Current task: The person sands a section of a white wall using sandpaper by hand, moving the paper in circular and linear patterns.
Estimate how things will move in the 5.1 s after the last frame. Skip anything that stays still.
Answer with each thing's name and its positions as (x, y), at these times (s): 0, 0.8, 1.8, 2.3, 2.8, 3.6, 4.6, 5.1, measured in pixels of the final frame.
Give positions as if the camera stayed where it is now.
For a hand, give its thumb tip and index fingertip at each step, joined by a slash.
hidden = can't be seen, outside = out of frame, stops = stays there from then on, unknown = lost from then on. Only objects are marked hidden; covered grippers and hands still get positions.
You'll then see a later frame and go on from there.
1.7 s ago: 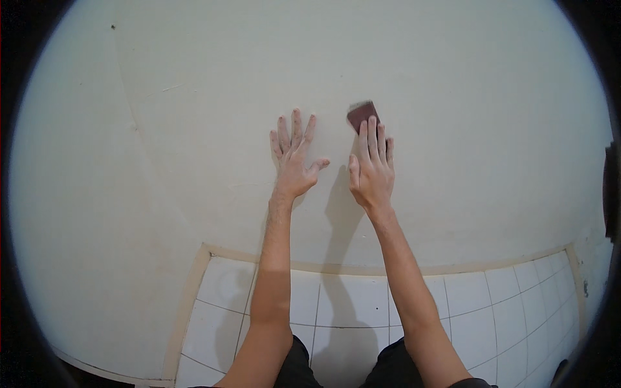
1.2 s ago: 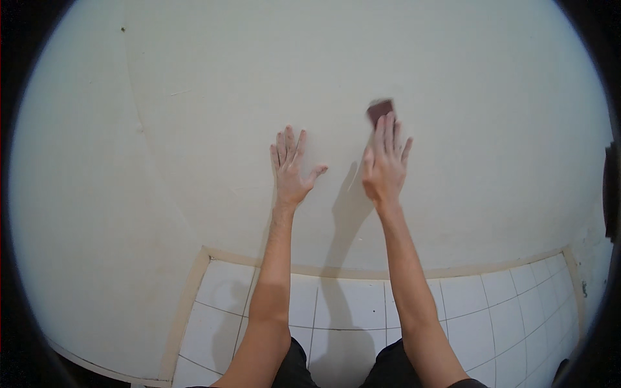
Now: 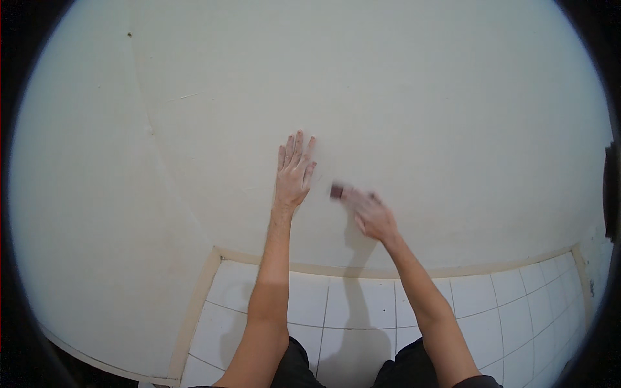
dark red sandpaper: (341, 192) (392, 122) (327, 200) (419, 131) (356, 171) (387, 137) (347, 214) (395, 200)
right hand: (356, 216)/(348, 192) (373, 163)/(384, 133) (345, 226)/(334, 203) (391, 151)/(416, 125) (353, 198)/(348, 171) (367, 172)/(368, 142) (352, 235)/(338, 215) (378, 223)/(379, 201)

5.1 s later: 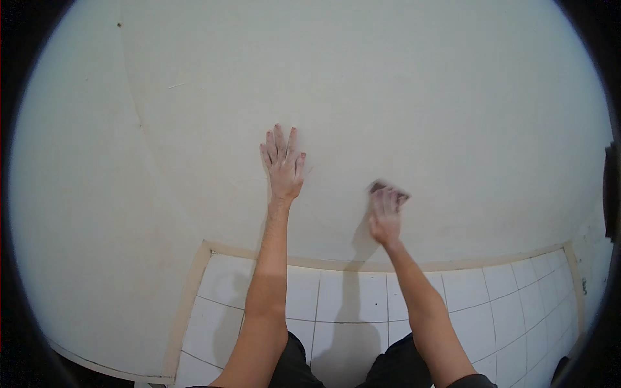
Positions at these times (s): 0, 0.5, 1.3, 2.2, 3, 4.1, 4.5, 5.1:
dark red sandpaper: (389, 193) (407, 127) (345, 165) (352, 160) hidden (320, 149) (239, 167) (315, 75)
left hand: (301, 153)/(293, 127) (294, 156)/(289, 130) (359, 191)/(364, 163) (366, 189)/(371, 159) unknown
right hand: (372, 217)/(372, 194) (379, 155)/(387, 124) (356, 185)/(365, 162) (383, 185)/(395, 163) (322, 182)/(314, 152) (374, 195)/(375, 174) (370, 195)/(371, 173) (368, 197)/(369, 176)

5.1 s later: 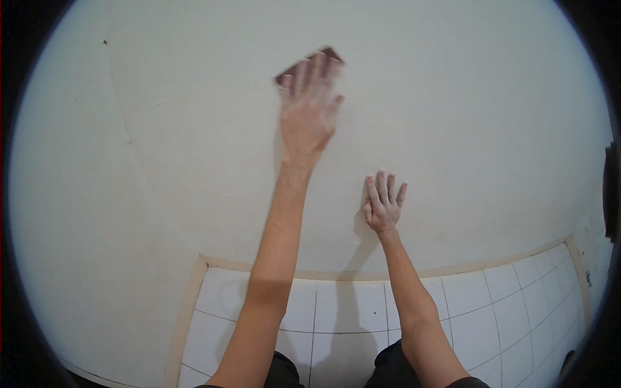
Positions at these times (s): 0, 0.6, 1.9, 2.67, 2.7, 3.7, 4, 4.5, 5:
dark red sandpaper: (309, 70) (323, 147) (291, 128) (280, 162) (287, 168) (243, 156) (304, 136) (299, 163) (271, 143)
left hand: (338, 100)/(334, 65) (335, 180)/(344, 150) (310, 156)/(304, 124) (294, 174)/(287, 148) (300, 182)/(296, 156) (265, 168)/(249, 146) (317, 167)/(313, 133) (314, 193)/(314, 164) (298, 166)/(288, 139)

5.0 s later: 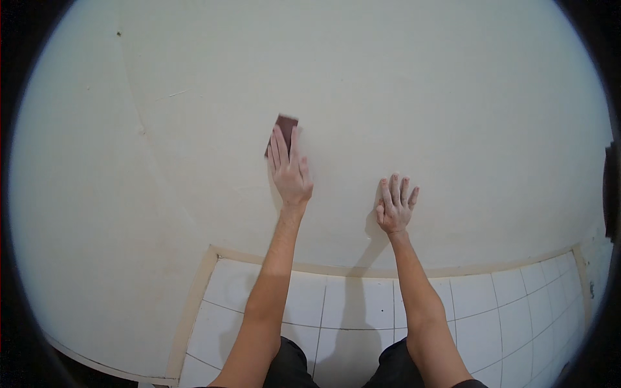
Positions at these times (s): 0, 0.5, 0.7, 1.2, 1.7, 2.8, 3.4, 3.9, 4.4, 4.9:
dark red sandpaper: (282, 137) (289, 121) (292, 174) (300, 141) (316, 123) (318, 145) (321, 152) (313, 148) (316, 183) (307, 194)
left hand: (309, 161)/(299, 133) (314, 149)/(299, 117) (309, 193)/(298, 168) (329, 168)/(312, 137) (335, 160)/(326, 125) (333, 176)/(329, 145) (338, 184)/(331, 152) (332, 176)/(321, 144) (330, 203)/(325, 177) (318, 211)/(314, 188)

